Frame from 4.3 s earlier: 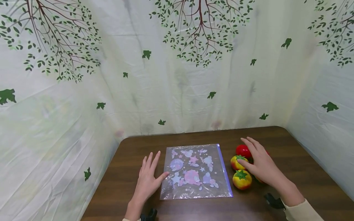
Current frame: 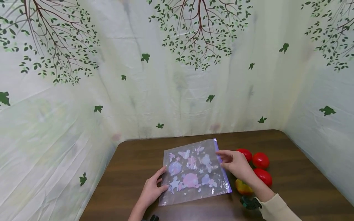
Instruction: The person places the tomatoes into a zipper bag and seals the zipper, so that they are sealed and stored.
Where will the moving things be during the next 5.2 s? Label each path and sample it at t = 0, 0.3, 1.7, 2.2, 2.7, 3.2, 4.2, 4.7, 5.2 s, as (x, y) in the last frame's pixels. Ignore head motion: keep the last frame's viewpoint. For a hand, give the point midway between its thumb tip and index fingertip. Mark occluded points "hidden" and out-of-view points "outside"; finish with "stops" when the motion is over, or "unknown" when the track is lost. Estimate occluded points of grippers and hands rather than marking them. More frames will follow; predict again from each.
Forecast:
clear printed zipper bag with purple zip: (194, 171) (193, 171) (189, 172) (187, 172) (186, 172) (186, 172) (184, 172) (183, 172) (180, 167)
left hand: (162, 176) (164, 173) (204, 157) (204, 158) (202, 158) (199, 154) (197, 153) (197, 153) (194, 152)
right hand: (213, 159) (211, 159) (207, 156) (205, 157) (205, 156) (207, 156) (219, 161) (227, 170) (231, 178)

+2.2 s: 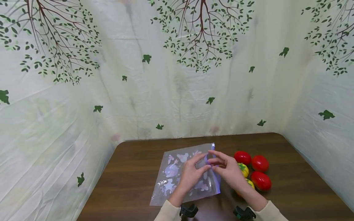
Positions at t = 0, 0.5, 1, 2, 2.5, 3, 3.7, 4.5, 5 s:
clear printed zipper bag with purple zip: (187, 174) (185, 173) (186, 173) (184, 174) (183, 173) (180, 169) stops
yellow-red tomato with green stem: (247, 187) (247, 187) (247, 187) (247, 187) (247, 187) (243, 187) (240, 189) (238, 190) (237, 189)
left hand: (204, 160) (202, 160) (199, 156) (197, 155) (197, 155) (194, 153) stops
right hand: (205, 159) (205, 158) (207, 158) (219, 164) (227, 172) (231, 180) (230, 187) (229, 191) (228, 191)

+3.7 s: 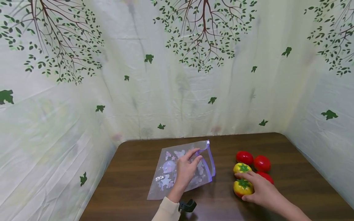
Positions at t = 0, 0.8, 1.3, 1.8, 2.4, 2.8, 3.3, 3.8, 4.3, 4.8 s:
yellow-red tomato with green stem: (243, 188) (242, 190) (240, 189) (239, 185) (235, 175) (231, 169) (224, 162) (217, 157) (214, 155) (209, 156)
right hand: (233, 187) (232, 191) (230, 191) (229, 186) (225, 175) (221, 168) (215, 160) (210, 155) (206, 153) (202, 154)

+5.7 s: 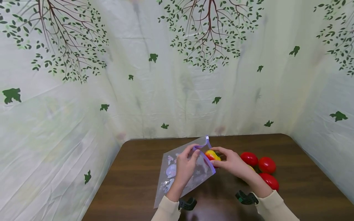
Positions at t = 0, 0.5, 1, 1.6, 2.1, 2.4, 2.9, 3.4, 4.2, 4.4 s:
right hand: (205, 156) (204, 159) (205, 160) (206, 160) (206, 161) (206, 160) (207, 159) (208, 159) (214, 157) (216, 158)

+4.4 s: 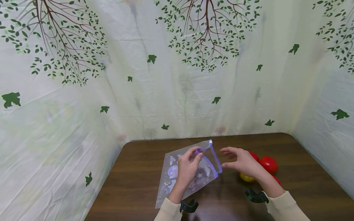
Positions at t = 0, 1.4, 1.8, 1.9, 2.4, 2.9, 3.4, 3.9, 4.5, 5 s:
yellow-red tomato with green stem: (247, 177) (247, 177) (247, 177) (247, 177) (241, 172) (241, 173) stops
right hand: (216, 158) (229, 165) (232, 166) (232, 167) (234, 170) (234, 172) stops

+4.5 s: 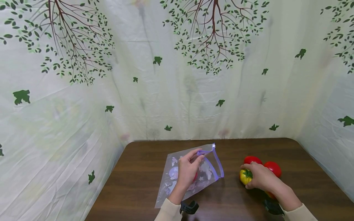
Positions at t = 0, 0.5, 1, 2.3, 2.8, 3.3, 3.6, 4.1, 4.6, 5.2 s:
yellow-red tomato with green stem: (247, 177) (247, 176) (247, 176) (245, 171) (244, 169) (243, 168) (242, 168) (242, 166) (240, 166) (237, 163)
right hand: (238, 179) (238, 178) (237, 178) (234, 172) (233, 169) (233, 168) (232, 168) (231, 165) (230, 164) (227, 161)

